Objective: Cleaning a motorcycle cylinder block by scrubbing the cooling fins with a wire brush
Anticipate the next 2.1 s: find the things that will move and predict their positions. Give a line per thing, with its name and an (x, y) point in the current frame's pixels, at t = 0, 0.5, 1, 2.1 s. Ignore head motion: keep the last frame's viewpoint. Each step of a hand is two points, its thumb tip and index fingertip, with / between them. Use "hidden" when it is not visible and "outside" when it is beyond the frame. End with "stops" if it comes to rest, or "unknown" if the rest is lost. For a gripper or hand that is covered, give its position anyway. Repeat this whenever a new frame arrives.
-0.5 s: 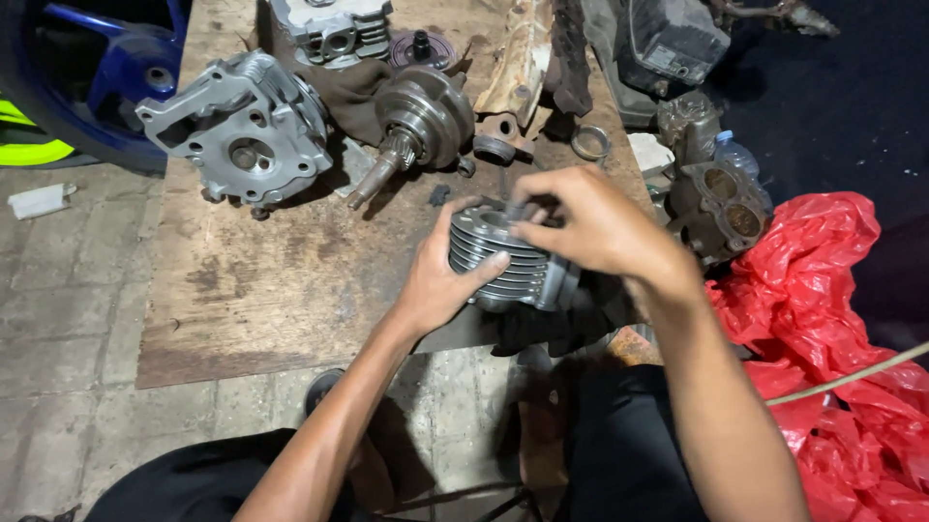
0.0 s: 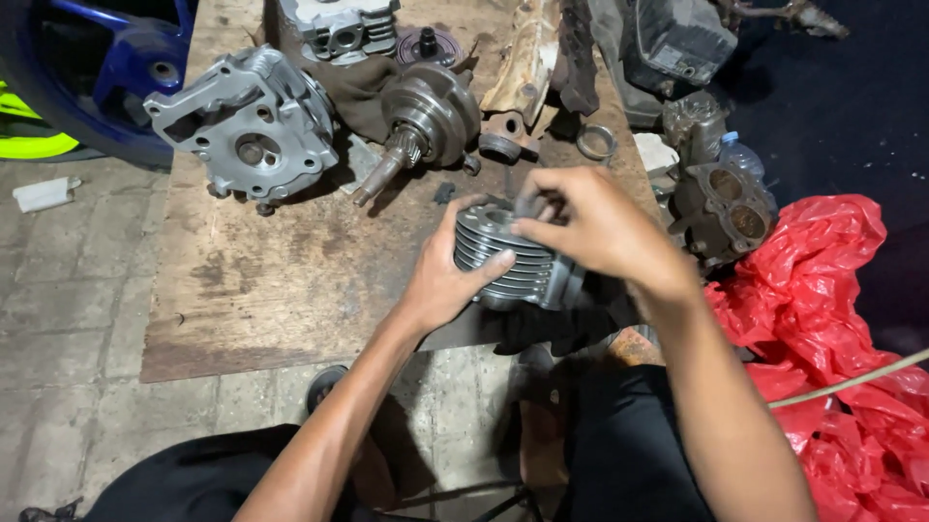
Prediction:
right hand: (521, 236)/(517, 221) (513, 229)/(508, 212) (538, 226)/(532, 209) (535, 228)/(518, 219)

